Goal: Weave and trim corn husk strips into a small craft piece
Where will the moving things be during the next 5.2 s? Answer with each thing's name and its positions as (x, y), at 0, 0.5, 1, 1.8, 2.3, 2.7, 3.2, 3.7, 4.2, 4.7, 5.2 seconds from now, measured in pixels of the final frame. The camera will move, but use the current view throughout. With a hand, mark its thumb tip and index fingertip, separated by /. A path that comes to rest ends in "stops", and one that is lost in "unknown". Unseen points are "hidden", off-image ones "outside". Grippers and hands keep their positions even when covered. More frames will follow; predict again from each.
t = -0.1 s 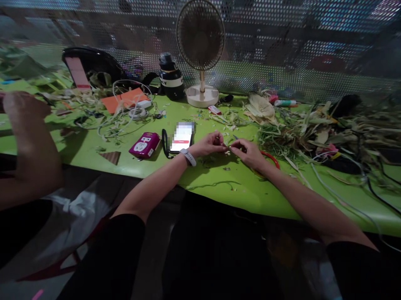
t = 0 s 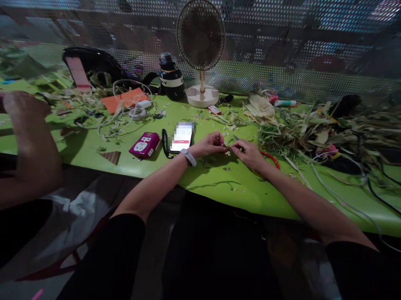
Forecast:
left hand: (228, 150)/(221, 143) (229, 150)/(223, 145) (230, 154)/(226, 150) (227, 152)/(228, 153) (228, 152)/(226, 149) (227, 154)/(225, 151) (227, 154)/(224, 144) (227, 155)/(221, 145) stops

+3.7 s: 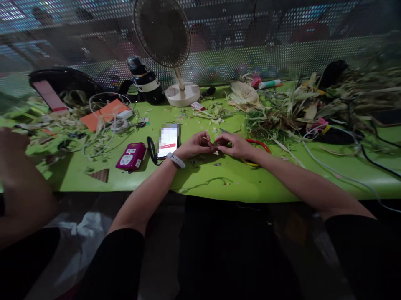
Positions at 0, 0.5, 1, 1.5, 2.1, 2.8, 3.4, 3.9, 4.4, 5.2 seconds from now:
right hand: (218, 149)/(215, 145) (218, 150)/(215, 148) (217, 149)/(217, 148) (217, 144)/(219, 145) (216, 145)/(218, 146) (214, 152)/(217, 154) (215, 153)/(218, 155) (215, 153)/(218, 155) (216, 153)/(218, 155) (219, 150)/(214, 146)

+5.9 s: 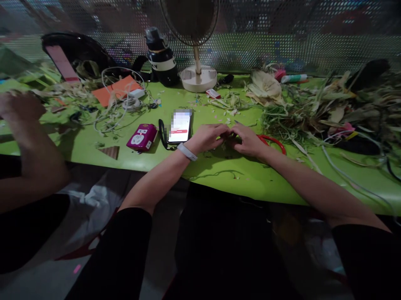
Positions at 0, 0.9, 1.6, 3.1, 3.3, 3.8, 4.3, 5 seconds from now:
small woven corn husk piece: (228, 139) (231, 140) (235, 135) (229, 134) (228, 134) (229, 136) stops
left hand: (223, 139)/(227, 137) (232, 140)/(227, 140) (236, 136)/(233, 137) (228, 134)/(228, 127) (229, 134)/(225, 128) (230, 137)/(227, 131) (230, 137)/(230, 131) (230, 142)/(228, 138)
right hand: (230, 143)/(226, 139) (232, 135)/(233, 137) (234, 131)/(238, 133) (234, 132)/(237, 135) (234, 133)/(236, 136) (233, 135)/(231, 136) (231, 139)/(228, 139) (233, 135)/(233, 136)

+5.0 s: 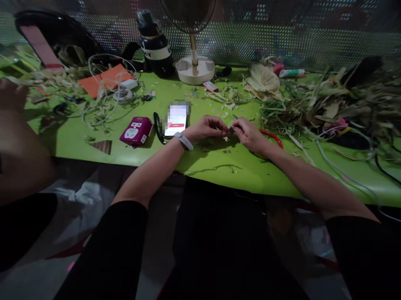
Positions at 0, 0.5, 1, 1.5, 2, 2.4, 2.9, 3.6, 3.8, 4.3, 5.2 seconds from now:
small woven corn husk piece: (227, 133) (227, 132) (227, 132) (226, 137) (227, 133) (227, 135) (227, 136) (227, 134) (227, 135) (227, 135) (228, 143)
left hand: (228, 137)/(226, 132) (226, 134)/(226, 132) (229, 135)/(225, 133) (229, 141)/(226, 139) (230, 136)/(225, 135) (230, 137)/(223, 135) (228, 136)/(222, 134) (225, 132)/(218, 126) (225, 132)/(218, 126) (227, 133)/(218, 127) (230, 140)/(227, 138)
right hand: (231, 129)/(230, 130) (232, 134)/(233, 133) (232, 132)/(233, 135) (227, 137)/(227, 139) (232, 134)/(226, 131) (230, 135)/(227, 136) (231, 134)/(228, 134) (231, 136)/(229, 138) (231, 139)/(229, 139) (232, 137)/(227, 130) (203, 117)/(196, 114)

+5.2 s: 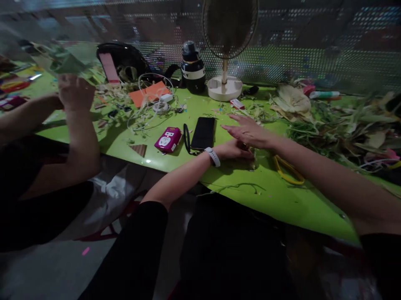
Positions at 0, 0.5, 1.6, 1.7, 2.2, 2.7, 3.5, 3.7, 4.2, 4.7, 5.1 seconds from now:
left hand: (254, 157)/(251, 154) (255, 158)/(250, 151) (252, 156)/(245, 147) (253, 158)/(244, 148) (254, 160)/(248, 153) (251, 160)/(247, 152) (250, 161)/(245, 152) (249, 161)/(245, 151) (251, 161)/(245, 151) (249, 162)/(243, 151) (240, 156)/(243, 153)
right hand: (231, 133)/(223, 128) (224, 121)/(217, 123) (253, 157)/(251, 158) (253, 157)/(251, 158) (254, 158)/(252, 159) (254, 159)/(251, 160) (255, 163)/(251, 166) (255, 164)/(251, 166) (255, 163)/(253, 163) (253, 159)/(247, 155) (253, 159)/(247, 156)

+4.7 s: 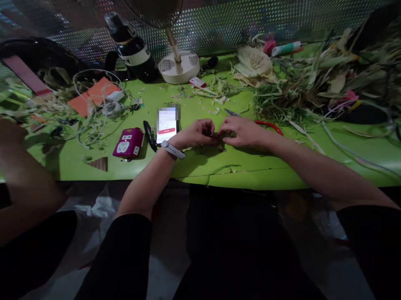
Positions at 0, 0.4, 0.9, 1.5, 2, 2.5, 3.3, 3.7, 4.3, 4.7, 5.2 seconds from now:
small woven corn husk piece: (218, 138) (216, 140) (219, 131) (220, 128) (221, 129) (220, 130) (220, 136) (222, 138) stops
left hand: (219, 144)/(211, 134) (210, 140)/(211, 137) (214, 135)/(215, 139) (215, 132)/(214, 136) (215, 133)/(215, 136) (216, 133)/(215, 135) (213, 134)/(213, 133) (215, 137)/(215, 130) (220, 144)/(219, 141) (216, 143)/(216, 143) (214, 142)/(213, 143)
right hand: (224, 139)/(219, 137) (225, 140)/(219, 138) (221, 135)/(216, 132) (224, 128)/(222, 127) (224, 131)/(221, 130) (224, 131)/(224, 129) (229, 133)/(227, 132) (230, 134)/(231, 134) (230, 135)/(229, 135) (230, 136)/(230, 135) (231, 140)/(233, 138)

